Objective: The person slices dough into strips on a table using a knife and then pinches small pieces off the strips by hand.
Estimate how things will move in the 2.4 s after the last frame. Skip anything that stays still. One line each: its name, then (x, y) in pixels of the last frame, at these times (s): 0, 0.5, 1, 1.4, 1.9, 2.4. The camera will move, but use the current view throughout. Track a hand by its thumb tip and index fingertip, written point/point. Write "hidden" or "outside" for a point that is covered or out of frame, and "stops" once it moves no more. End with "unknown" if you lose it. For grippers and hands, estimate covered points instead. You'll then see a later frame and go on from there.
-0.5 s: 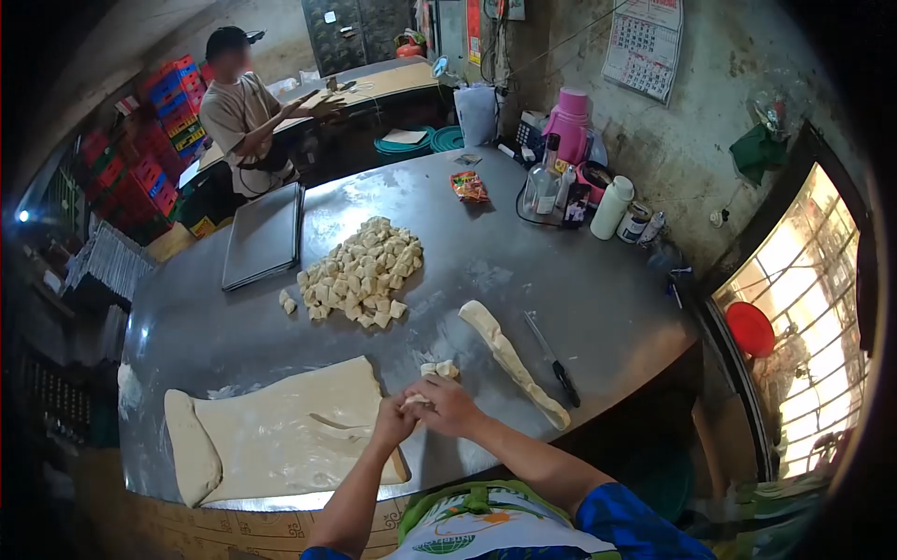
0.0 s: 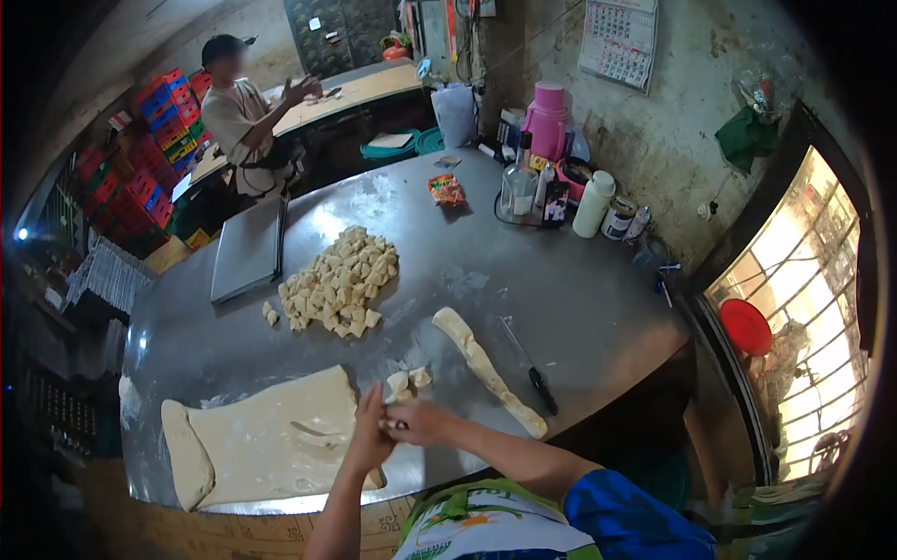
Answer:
small piece of dough: (384, 421) (376, 409) (344, 418) (390, 440) (397, 426) (352, 414)
left hand: (388, 415)/(390, 394) (376, 427)/(381, 410) (341, 415)/(345, 391) (380, 441)/(389, 424) (392, 442)/(397, 423) (362, 423)/(361, 399)
right hand: (390, 429)/(394, 410) (392, 411)/(393, 393) (346, 427)/(339, 404) (397, 411)/(402, 395) (391, 422)/(396, 405) (347, 427)/(352, 414)

